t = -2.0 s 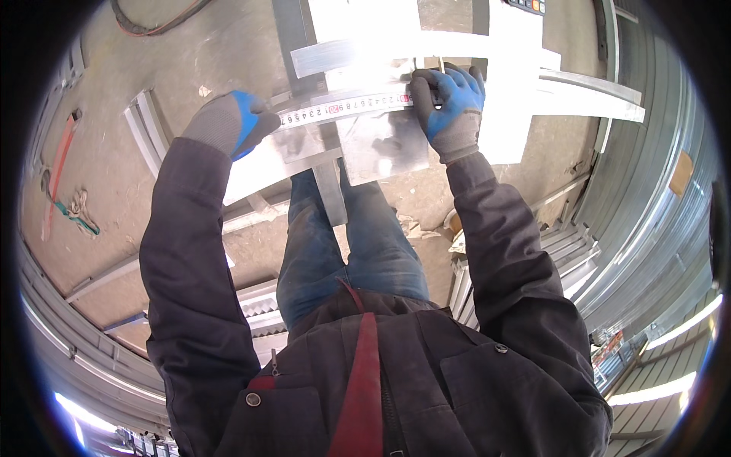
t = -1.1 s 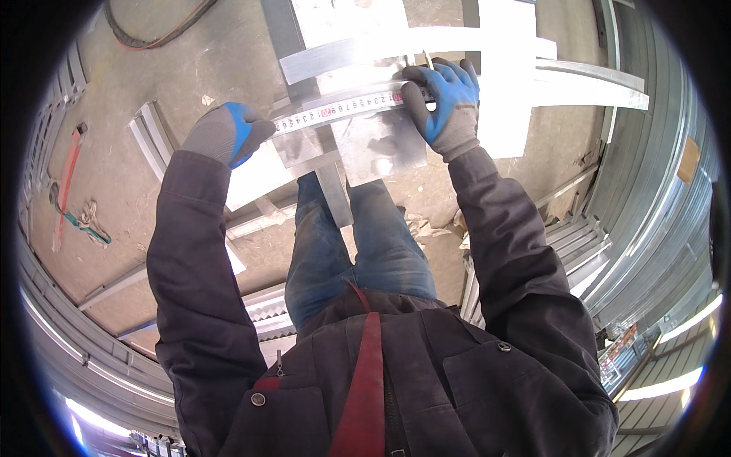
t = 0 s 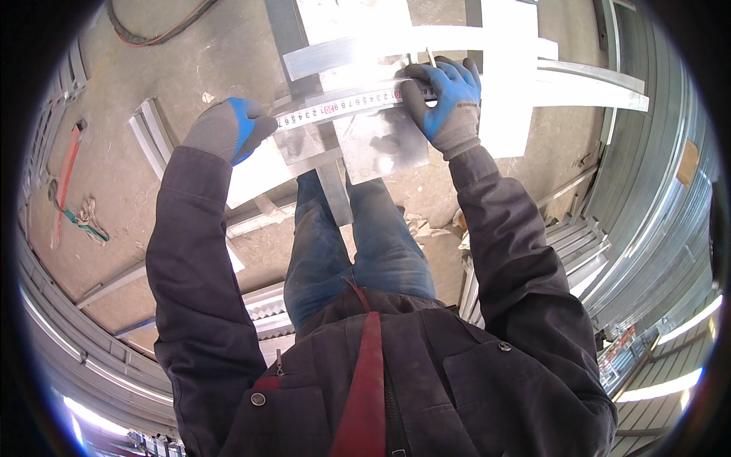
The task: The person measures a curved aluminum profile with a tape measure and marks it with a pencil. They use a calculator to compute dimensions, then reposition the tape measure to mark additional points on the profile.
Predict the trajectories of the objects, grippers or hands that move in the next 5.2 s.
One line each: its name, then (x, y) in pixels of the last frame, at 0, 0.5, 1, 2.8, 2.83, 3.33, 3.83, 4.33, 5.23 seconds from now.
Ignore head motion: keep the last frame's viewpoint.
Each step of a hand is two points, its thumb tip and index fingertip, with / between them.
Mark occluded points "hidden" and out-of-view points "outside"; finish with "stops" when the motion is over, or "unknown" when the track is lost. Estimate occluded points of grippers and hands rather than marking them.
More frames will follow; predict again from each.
left hand: (272, 121)/(257, 135) (271, 122)/(256, 134) (271, 123)/(257, 134) (280, 118)/(265, 128) (280, 117)/(265, 128) (273, 120)/(269, 126) stops

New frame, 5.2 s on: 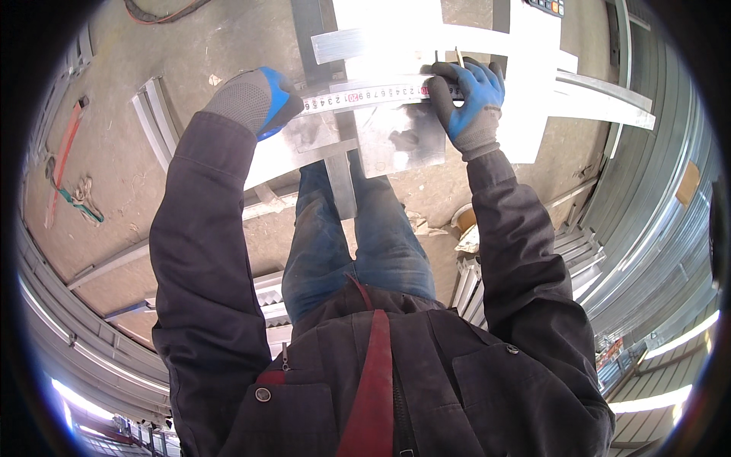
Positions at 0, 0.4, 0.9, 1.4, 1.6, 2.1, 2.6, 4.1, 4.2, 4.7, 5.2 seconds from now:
blue tape measure with white blade: (362, 96) (363, 96) (362, 95) (365, 93) (352, 135) (309, 268) hidden hidden hidden hidden (360, 422)
wooden pencil: (460, 57) (459, 58) (457, 56) (467, 61) (526, 98) (586, 7) hidden hidden hidden hidden (455, 447)
black calculator with orange keys: (545, 6) (545, 6) (545, 6) (545, 6) (545, 6) (545, 6) outside (402, 414) (399, 417) (390, 392) (385, 420)
left hand: (293, 103)/(285, 107) (295, 103)/(285, 111) (294, 103)/(283, 110) (287, 103)/(279, 103) (297, 149)/(298, 130) (333, 261)/(331, 244) (366, 266)/(368, 251) (326, 407)/(341, 367) (328, 410)/(337, 369) (323, 419)/(335, 382) (316, 448)/(316, 411)
right hand: (432, 83)/(436, 70) (431, 82)/(435, 70) (432, 81)/(434, 70) (441, 81)/(445, 70) (488, 110)/(500, 90) outside outside (476, 419)/(431, 389) (466, 426)/(428, 394) (497, 445)/(485, 407) (445, 440)/outside

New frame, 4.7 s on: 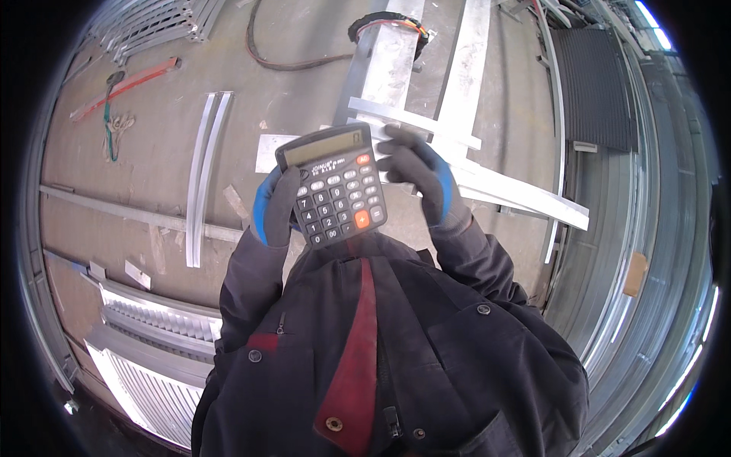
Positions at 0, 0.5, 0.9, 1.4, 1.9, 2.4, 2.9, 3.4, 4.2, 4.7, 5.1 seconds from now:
wooden pencil: hidden (371, 225) (367, 219) (400, 211) (401, 186) (409, 188) (411, 188) (411, 183) (379, 211) (374, 207) (430, 181)
black calculator with orange keys: (332, 186) (332, 161) (332, 159) (328, 159) (333, 169) (332, 173) (330, 170) (326, 166) (326, 167) (325, 170) (329, 172)
left hand: (291, 169)/(312, 157) (290, 150)/(307, 137) (291, 146)/(303, 130) (282, 148)/(303, 136) (294, 157)/(307, 138) (295, 161)/(309, 142) (283, 161)/(303, 145) (279, 152)/(302, 141) (280, 157)/(299, 143) (287, 157)/(304, 143) (283, 157)/(305, 147)
right hand: (398, 159)/(386, 139) (360, 276)/(346, 222) (350, 268)/(337, 212) (381, 247)/(369, 210) (376, 232)/(371, 185) (387, 227)/(374, 185) (384, 233)/(375, 188) (405, 222)/(381, 182) (365, 248)/(352, 206) (352, 252)/(340, 205) (410, 209)/(398, 173)

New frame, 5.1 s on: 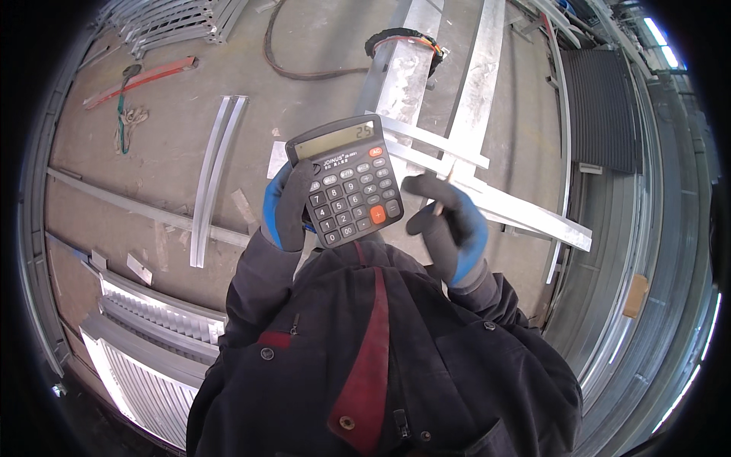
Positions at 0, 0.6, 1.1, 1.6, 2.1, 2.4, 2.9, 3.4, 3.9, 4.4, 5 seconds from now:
black calculator with orange keys: (346, 181) (350, 183) (354, 186) (352, 185) (352, 187) (355, 190) (342, 220) (356, 217) (423, 220) (478, 174) (478, 133)
left hand: (302, 163)/(323, 154) (302, 164)/(329, 156) (298, 165)/(330, 156) (299, 164)/(328, 155) (300, 166)/(330, 157) (303, 166)/(334, 158) (293, 197)/(325, 192) (301, 194)/(329, 189) (385, 191)/(394, 196) (436, 150)/(444, 160) (416, 185)/(417, 185)
right hand: (423, 220)/(413, 185) (398, 210)/(385, 208) (407, 209)/(385, 198) (403, 209)/(382, 194) (399, 210)/(379, 197) (399, 213)/(380, 204) (375, 232)/(362, 219) (382, 230)/(370, 214) (445, 200)/(427, 188) (486, 168)/(467, 160) (492, 130)/(484, 129)

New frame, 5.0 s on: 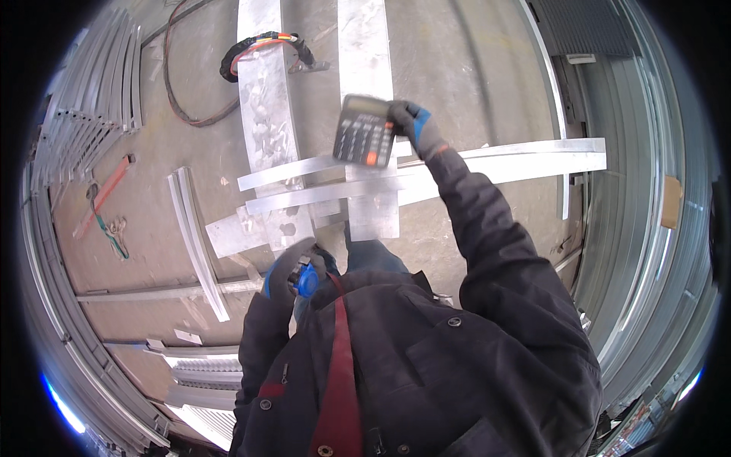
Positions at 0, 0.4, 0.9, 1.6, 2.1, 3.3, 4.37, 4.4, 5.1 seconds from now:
blue tape measure with white blade: (305, 279) (321, 286) (334, 256) (364, 218) (363, 201) (358, 195) stops
wooden pencil: hidden (409, 87) hidden hidden hidden (418, 182) (424, 186) stops
black calculator with orange keys: (365, 131) (372, 109) (379, 121) stops
left hand: (300, 260)/(313, 244) (326, 293)/(318, 263) (350, 265)/(323, 210) (309, 226)/(303, 226) (310, 212)/(301, 213) (302, 203)/(294, 203) (295, 199)/(284, 203) (295, 199)/(284, 203) (296, 191)/(286, 195)
right hand: (392, 107)/(384, 108) (392, 91)/(396, 88) (344, 248)/(341, 246) (428, 208)/(425, 211) (419, 188)/(419, 191) (410, 183)/(413, 186) (409, 190)/(410, 187) stops

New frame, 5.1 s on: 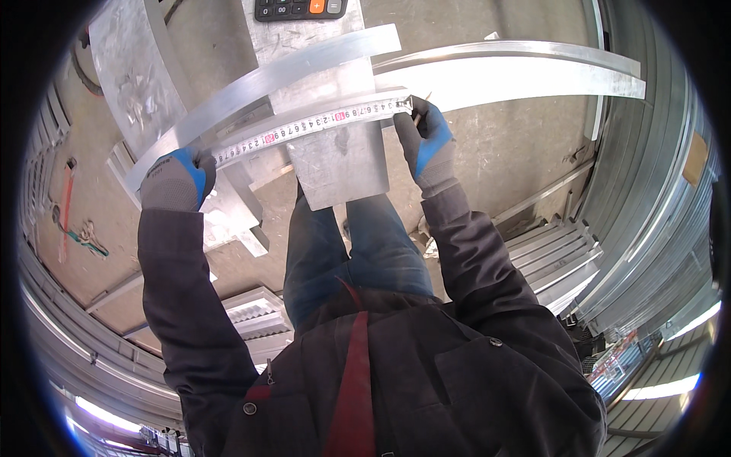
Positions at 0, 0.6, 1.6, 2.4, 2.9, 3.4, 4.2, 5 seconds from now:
right hand: (398, 111)/(400, 103) (401, 104)/(403, 106) (401, 100)/(400, 106) (401, 100)/(400, 104) (401, 99)/(399, 102) (401, 99)/(399, 102) (400, 97)/(400, 99) (382, 95)/(403, 81)

